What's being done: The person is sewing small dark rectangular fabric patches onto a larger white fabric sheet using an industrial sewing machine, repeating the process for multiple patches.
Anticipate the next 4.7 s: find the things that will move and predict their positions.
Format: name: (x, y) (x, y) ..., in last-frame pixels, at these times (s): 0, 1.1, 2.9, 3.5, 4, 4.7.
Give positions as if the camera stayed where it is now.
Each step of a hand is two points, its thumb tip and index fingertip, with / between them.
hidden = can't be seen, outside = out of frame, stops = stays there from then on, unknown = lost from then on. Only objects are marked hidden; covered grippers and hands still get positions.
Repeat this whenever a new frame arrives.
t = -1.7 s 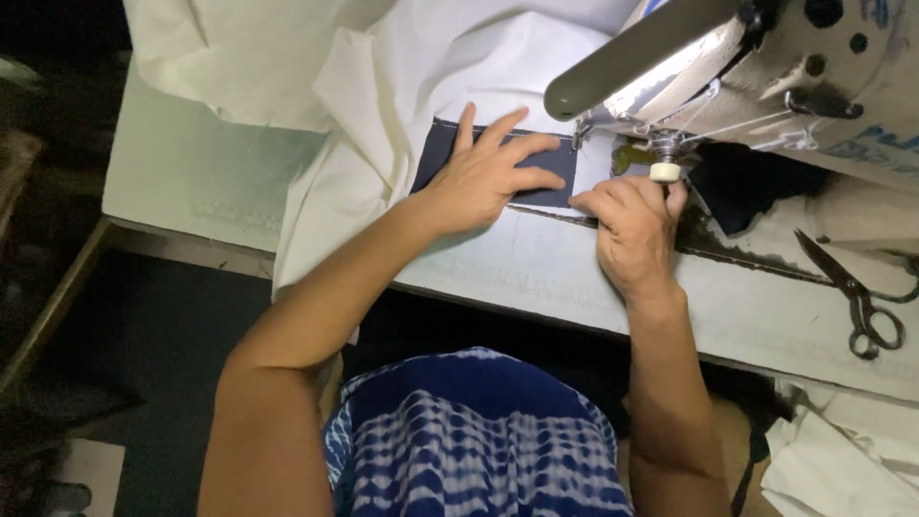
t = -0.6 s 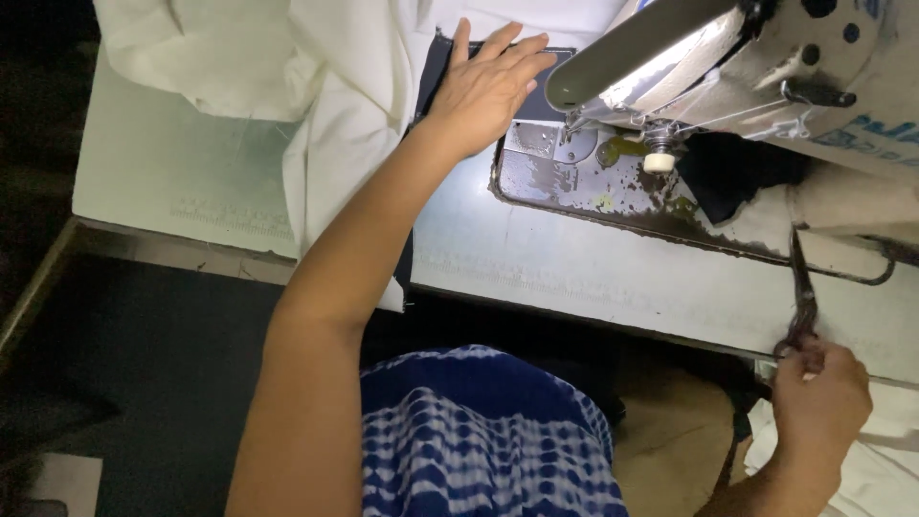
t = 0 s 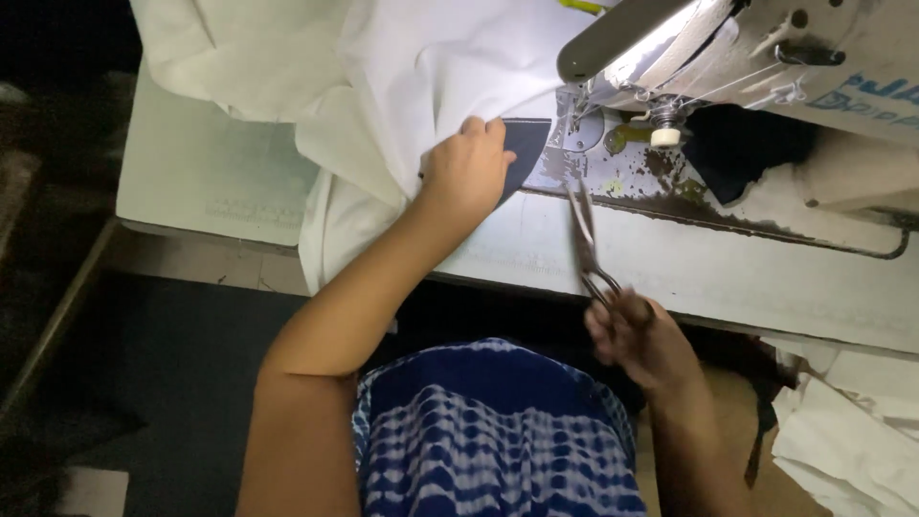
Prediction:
black metal scissors: (590, 261) (744, 237) (744, 237) (744, 237) (744, 237) (751, 227)
white fabric piece with sewn dark patch: (424, 122) (622, 315) hidden hidden (780, 408) (780, 408)
white fabric piece: hidden hidden outside (374, 157) (421, 220) (458, 186)
left hand: (514, 162)/(487, 141) (506, 160)/(553, 158) (325, 54)/(329, 63) (440, 235)/(447, 221) (517, 258)/(517, 227) (547, 196)/(558, 162)
right hand: (622, 279)/(598, 315) (544, 281)/(555, 246) (783, 293)/(802, 275) (612, 267)/(598, 245) (562, 219)/(575, 185) (738, 245)/(746, 229)

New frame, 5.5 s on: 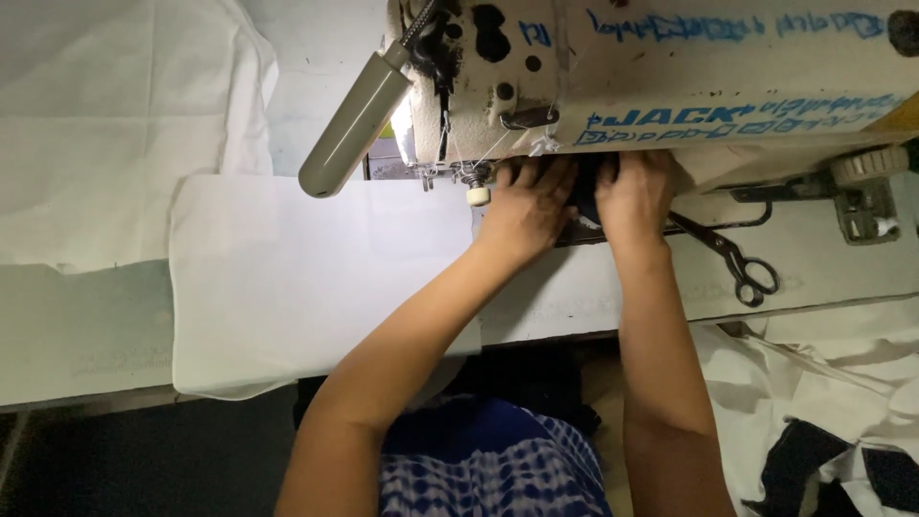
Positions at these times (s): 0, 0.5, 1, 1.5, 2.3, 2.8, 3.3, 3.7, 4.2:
white fabric piece: (323, 280) (323, 280) (323, 280) (323, 280) (323, 280) (323, 280) (339, 300) (337, 287) (345, 267)
dark rectangular fabric patch: (586, 194) (578, 198) (363, 264) (355, 249) (347, 245) (341, 239) (337, 227) (333, 212) (317, 178)
pile of dark fabric patches: (589, 175) (568, 187) (568, 187) (568, 187) (568, 187) (568, 187) (605, 181) (594, 187) (517, 209)
left hand: (574, 209)/(574, 172) (553, 217)/(584, 239) (330, 250)/(330, 221) (258, 256)/(266, 207) (275, 253)/(251, 227) (297, 218)/(282, 247) (368, 242)/(413, 226) (381, 232)/(411, 224) (375, 191)/(412, 183)
right hand: (612, 161)/(616, 146) (592, 242)/(585, 230) (457, 310)/(431, 313) (462, 271)/(445, 265) (431, 248)/(420, 235) (418, 239)/(407, 226) (555, 191)/(552, 184) (554, 193)/(556, 190) (509, 257)/(505, 252)

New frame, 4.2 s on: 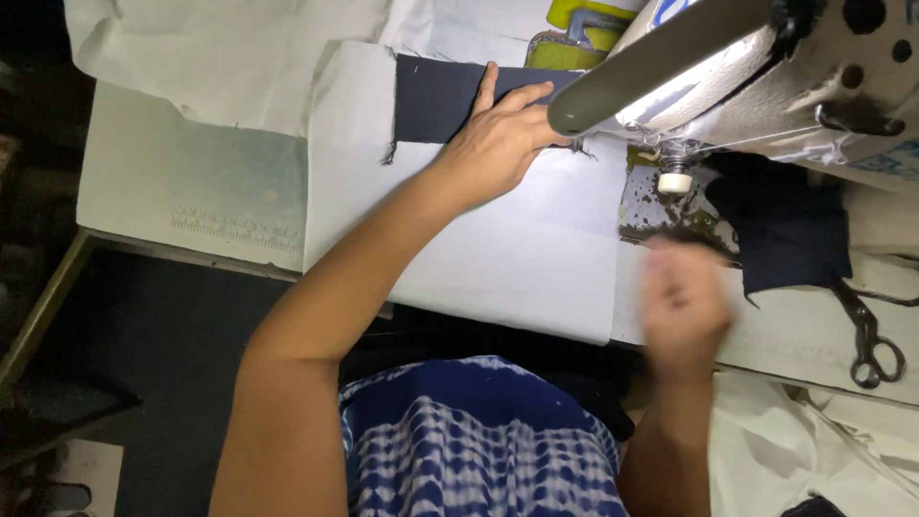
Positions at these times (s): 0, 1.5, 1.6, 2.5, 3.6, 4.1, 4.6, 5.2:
white fabric piece: (467, 208) (628, 250) (631, 225) (623, 178) (535, 13) outside stops
dark rectangular fabric patch: (474, 103) (538, 176) (540, 146) (564, 28) (497, 81) (505, 89) stops
white fabric piece: (237, 57) (237, 57) (237, 57) (237, 57) (237, 57) (237, 57) (255, 12) (242, 20)
left hand: (529, 138)/(574, 143) (514, 256)/(548, 249) (502, 227)/(552, 234) (594, 101)/(614, 64) (552, 129)/(568, 132) (474, 91)/(501, 86) (335, 103)/(318, 90) (325, 68)/(322, 80)
right hand: (658, 259)/(654, 251) (708, 278)/(725, 257) (721, 248)/(741, 224) (683, 184)/(739, 145) (749, 168)/(753, 154) (729, 178)/(734, 153) (704, 177)/(700, 162) (691, 184)/(696, 158)

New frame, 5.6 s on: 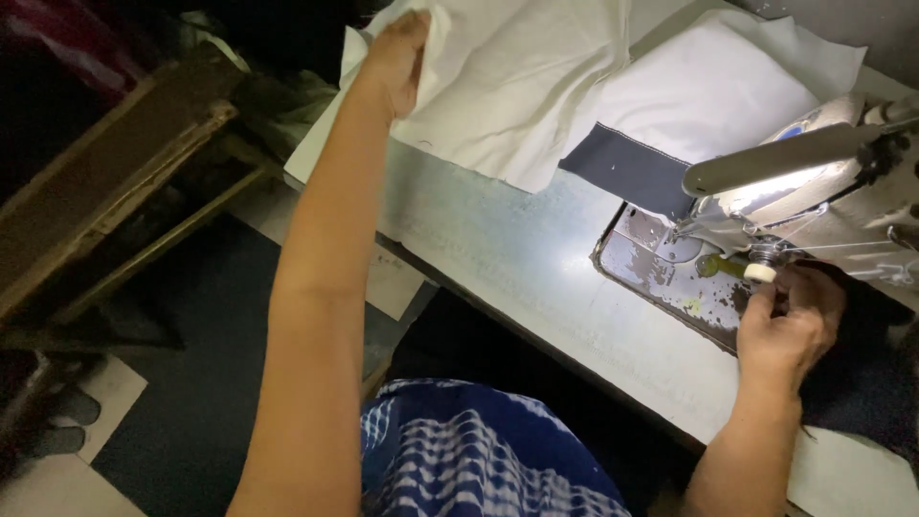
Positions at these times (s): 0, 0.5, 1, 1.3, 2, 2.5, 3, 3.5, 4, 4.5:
white fabric piece: (503, 79) (532, 75) (518, 327) (485, 260) (606, 295) (606, 284) (672, 327) (646, 333) (620, 312) (639, 322)
left hand: (426, 11)/(439, 11) (372, 36)/(413, 36) (317, 138)/(370, 141) (307, 174)/(360, 184) (515, 213)/(513, 209) (500, 246)/(493, 230) (619, 327)/(624, 276) (569, 257)/(556, 250) (531, 246)/(560, 230) (592, 277)/(579, 251)
right hand: (773, 285)/(780, 270) (778, 291)/(775, 277) (738, 296)/(734, 283) (548, 306)/(548, 275) (727, 348)/(734, 348) (679, 386)/(679, 364) (753, 410)/(760, 405) (770, 438)/(791, 424) (716, 420)/(738, 399) (709, 415)/(730, 397)

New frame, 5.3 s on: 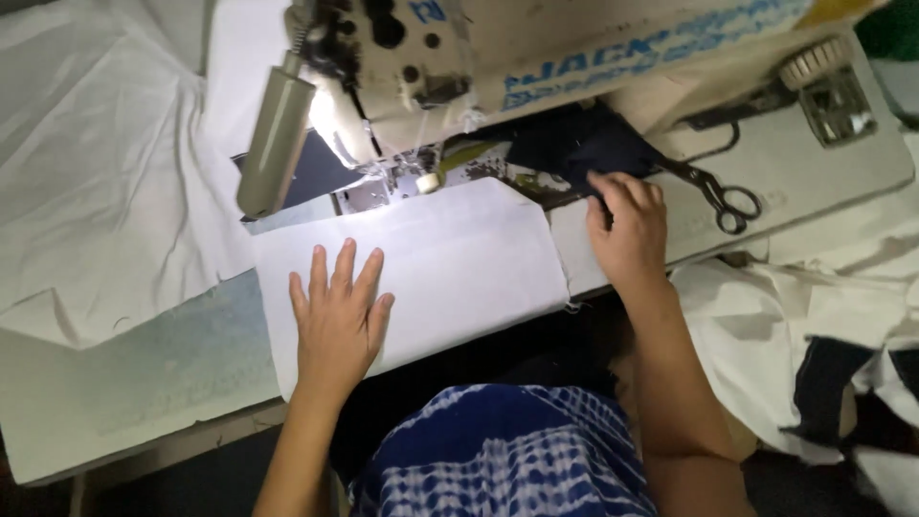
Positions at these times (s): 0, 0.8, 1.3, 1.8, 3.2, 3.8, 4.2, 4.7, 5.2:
dark rectangular fabric patch: (603, 155) (653, 182) (408, 270) (413, 265) (402, 268) (469, 293) (408, 287) (417, 285) (404, 262)
left hand: (389, 294)/(379, 254) (363, 296)/(367, 275) (307, 294)/(306, 246) (320, 294)/(300, 243) (312, 286)/(297, 239) (294, 288)/(311, 248) (323, 289)/(307, 245) (324, 296)/(302, 248) (313, 276)/(268, 231)
right hand: (597, 200)/(590, 179) (685, 168)/(695, 145) (461, 229)/(444, 211) (463, 234)/(461, 198) (459, 235)/(457, 228) (433, 259)/(430, 235) (473, 223)/(466, 218) (463, 289)/(461, 252) (455, 230)/(454, 215)

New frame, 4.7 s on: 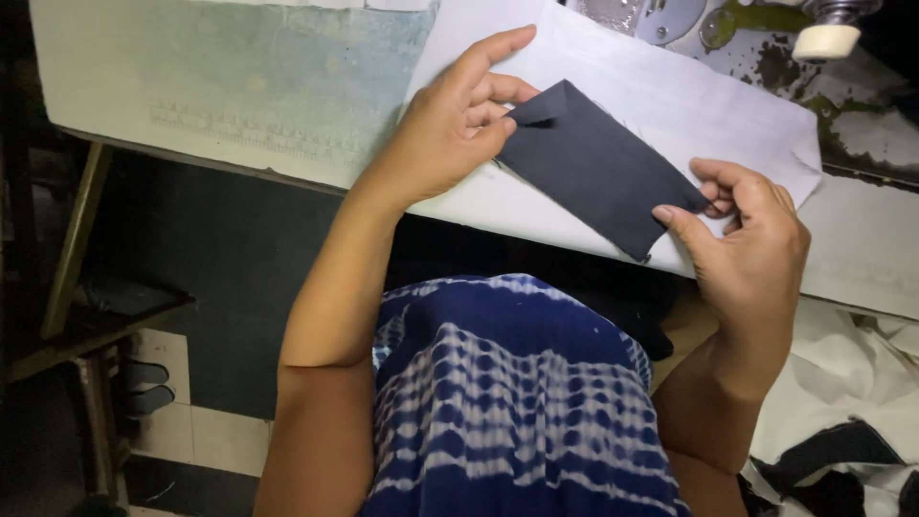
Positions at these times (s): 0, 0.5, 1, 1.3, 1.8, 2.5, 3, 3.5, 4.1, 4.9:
white fabric piece: (603, 136) (603, 136) (603, 136) (603, 136) (571, 151) (573, 152) (557, 160) (548, 149) (554, 118) (623, 135)
dark rectangular fabric patch: (603, 169) (599, 130) (604, 95) (618, 93) (597, 94) (581, 79) (530, 57) (524, 38) outside outside
left hand: (510, 122)/(530, 33) (503, 82)/outside outside (509, 99)/(556, 81) (411, 38)/outside (643, 134)/(671, 131) (611, 104)/(650, 84) (604, 73)/(651, 53) (583, 9)/(653, 22) outside
right hand: (660, 210)/(697, 165) (710, 130)/(723, 109) (709, 108)/(747, 77) (706, 105)/(747, 78) (697, 113)/(743, 85) (746, 109)/(768, 151) (666, 121)/(672, 71) (662, 96)/(675, 31) (623, 227)/(627, 203) (725, 213)/(703, 203)

